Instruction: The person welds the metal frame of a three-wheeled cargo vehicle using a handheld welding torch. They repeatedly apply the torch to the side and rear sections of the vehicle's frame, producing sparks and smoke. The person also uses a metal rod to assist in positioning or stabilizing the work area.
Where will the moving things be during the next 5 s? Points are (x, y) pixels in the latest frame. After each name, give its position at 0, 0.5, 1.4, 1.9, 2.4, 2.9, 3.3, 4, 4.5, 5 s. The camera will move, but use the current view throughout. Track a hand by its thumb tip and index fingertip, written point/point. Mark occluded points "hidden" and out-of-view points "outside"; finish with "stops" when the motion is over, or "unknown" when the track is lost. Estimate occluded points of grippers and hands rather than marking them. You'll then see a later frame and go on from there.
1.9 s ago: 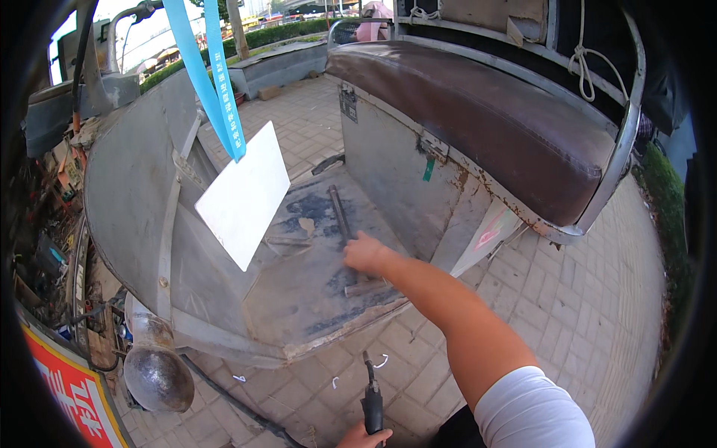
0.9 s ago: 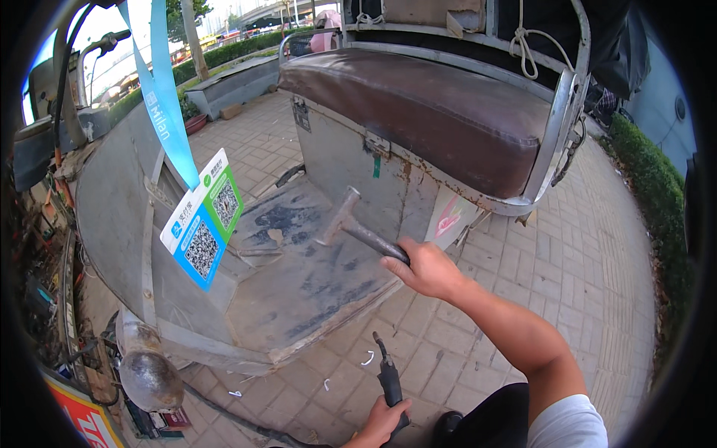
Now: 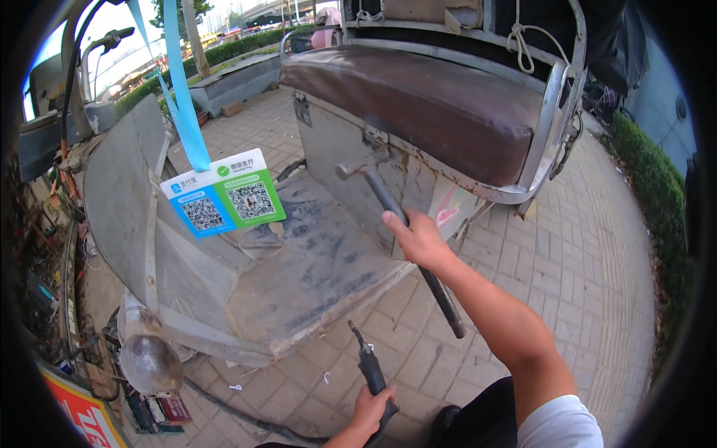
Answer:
metal hammer with steel pipe handle: (403, 227) (335, 261) (329, 271) (325, 265) (323, 241) (348, 236) (311, 277) stops
black welding torch with cable: (372, 372) (381, 389) (457, 344) (446, 356) (442, 357) (442, 356) (437, 357) (463, 350) (456, 345) (462, 351)
left hand: (394, 386)/(386, 390) (395, 404)/(390, 403) (377, 339)/(361, 340) (332, 276)/(335, 287) (339, 308)/(335, 320) (356, 317)/(348, 328) (328, 321)/(326, 335) (539, 189)/(540, 178) (541, 193)/(537, 184) (525, 185)/(524, 177)
right hand: (376, 224)/(390, 232) (312, 250)/(325, 251) (445, 349)/(438, 343) (433, 366)/(426, 360) (430, 366)/(423, 358) (430, 366)/(424, 358) (426, 366)/(421, 360) (452, 352)/(446, 352) (448, 349)/(441, 349) (452, 353)/(445, 353)

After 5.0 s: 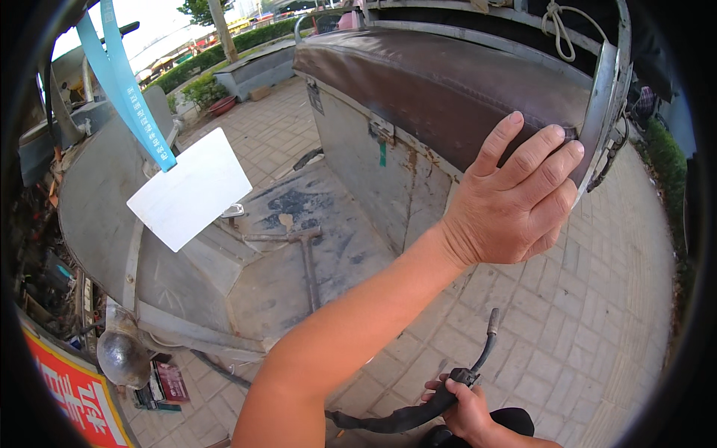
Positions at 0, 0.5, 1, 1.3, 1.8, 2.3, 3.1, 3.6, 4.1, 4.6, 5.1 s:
metal hammer with steel pipe handle: (311, 280) (311, 280) (311, 280) (314, 293) (305, 274) (332, 248) (331, 242) (335, 241) (334, 243) (319, 236) (314, 243)
black welding torch with cable: (460, 380) (456, 359) (460, 364) (450, 349) (451, 359) (452, 369) (451, 365) (450, 363) (449, 360) (446, 361) (439, 344)
left hand: (560, 209)/(561, 197) (560, 196)/(558, 184) (429, 272)/(419, 238) (333, 346)/(330, 351) (319, 354)/(314, 354) (344, 349)/(334, 348) (343, 346)/(332, 346) (342, 346)/(332, 345) (342, 350)/(332, 348) (316, 339)/(306, 336) (310, 348)/(299, 340)
right hand: (449, 382)/(442, 379) (447, 362)/(441, 362) (450, 363)/(445, 364) (439, 350)/(433, 353) (441, 360)/(434, 362) (440, 371)/(434, 369) (439, 367)/(433, 367) (437, 365)/(431, 366) (436, 363)/(432, 362) (434, 363)/(430, 362) (420, 356)/(414, 335)

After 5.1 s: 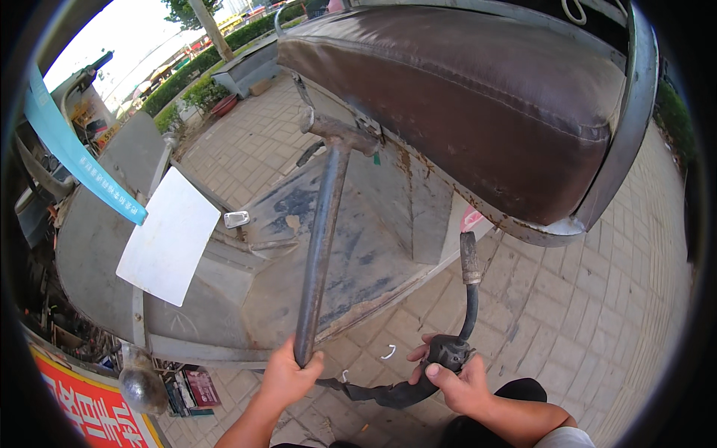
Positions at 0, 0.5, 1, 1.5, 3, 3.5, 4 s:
metal hammer with steel pipe handle: (319, 246) (320, 254) (338, 251) (337, 246) (343, 232) stops
black welding torch with cable: (448, 352) (424, 327) (405, 310) (411, 304) (383, 260) (383, 259) (380, 254)
left hand: (321, 355)/(311, 348) (327, 355)/(319, 352) (319, 346)/(321, 349) (315, 341)/(308, 340) (323, 327)/(319, 323) stops
right hand: (427, 366)/(424, 341) (402, 337)/(405, 329) (384, 313)/(395, 293) (389, 307)/(401, 287) (363, 266)/(390, 243) (363, 265)/(390, 243) (359, 260)/(387, 241)

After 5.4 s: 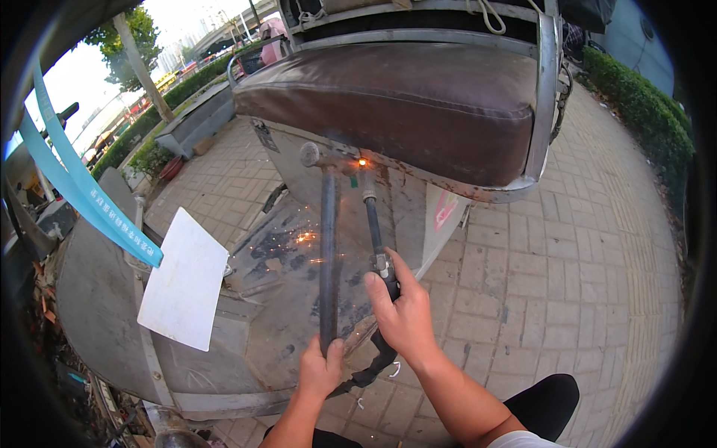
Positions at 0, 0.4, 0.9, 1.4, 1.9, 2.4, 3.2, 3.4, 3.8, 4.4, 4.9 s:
right hand: (370, 277)/(387, 253) (364, 267)/(382, 247) (365, 275)/(381, 255) (364, 268)/(381, 248) (362, 267)/(381, 247) (365, 281)/(381, 260) (360, 269)/(378, 249) (359, 269)/(378, 249) (357, 277)/(375, 255) (361, 271)/(379, 250) (358, 268)/(376, 249)

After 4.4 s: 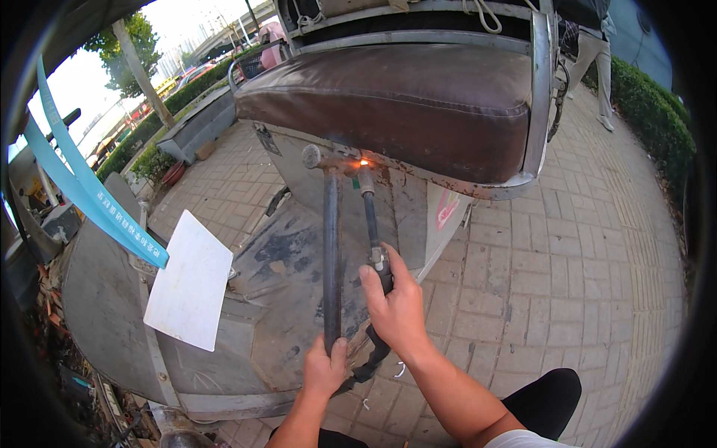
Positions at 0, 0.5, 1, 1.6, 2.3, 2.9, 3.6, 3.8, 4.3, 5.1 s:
metal hammer with steel pipe handle: (332, 253) (331, 254) (331, 255) (331, 255) (331, 261) (322, 302) (279, 337) (224, 416) (275, 354) (242, 350)
black welding torch with cable: (380, 261) (377, 258) (376, 283) (383, 267) (389, 274) (376, 313) (366, 294) (364, 290) (357, 278) (357, 278)
left hand: (342, 340)/(339, 345) (342, 340)/(338, 346) (341, 339)/(338, 344) (341, 339)/(337, 341) (342, 337)/(341, 342) (337, 365)/(348, 375) (375, 382)/(370, 383) (420, 389)/(409, 376) (407, 439)/(399, 414) (402, 433)/(395, 411)
right hand: (364, 270)/(382, 250) (361, 268)/(378, 249) (360, 290)/(377, 268) (367, 275)/(382, 254) (375, 280)/(390, 259) (361, 315)/(372, 307) (312, 303)/(315, 295) (341, 290)/(362, 296) (399, 245)/(428, 242) (393, 249)/(424, 251)

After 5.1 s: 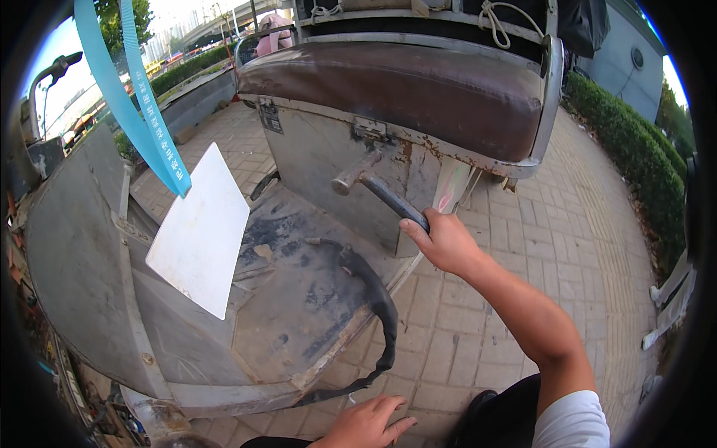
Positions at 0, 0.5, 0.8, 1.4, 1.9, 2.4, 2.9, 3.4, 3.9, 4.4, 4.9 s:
metal hammer with steel pipe handle: (421, 221) (422, 213) (483, 318) (547, 375) stops
black welding torch with cable: (354, 262) (354, 262) (354, 262) (371, 267) (409, 229) (410, 228) (408, 222) (401, 218) (396, 221) stops
left hand: (409, 422)/(398, 399) (413, 426)/(403, 408) (416, 435)/(407, 419) (383, 349)/(361, 331) (400, 221)/(390, 217) (424, 226)/(408, 208) (419, 222)/(411, 206) (413, 221)/(410, 208) (404, 224)/(400, 207) stops
right hand: (402, 227)/(427, 233) (421, 258)/(441, 266) (460, 313)/(474, 304) (366, 291)/(379, 275) (406, 237)/(398, 230) (404, 244)/(402, 234) (401, 236)/(401, 229) (390, 234)/(399, 217) (389, 241)/(391, 227) (394, 242)/(385, 265) (391, 236)/(389, 256)

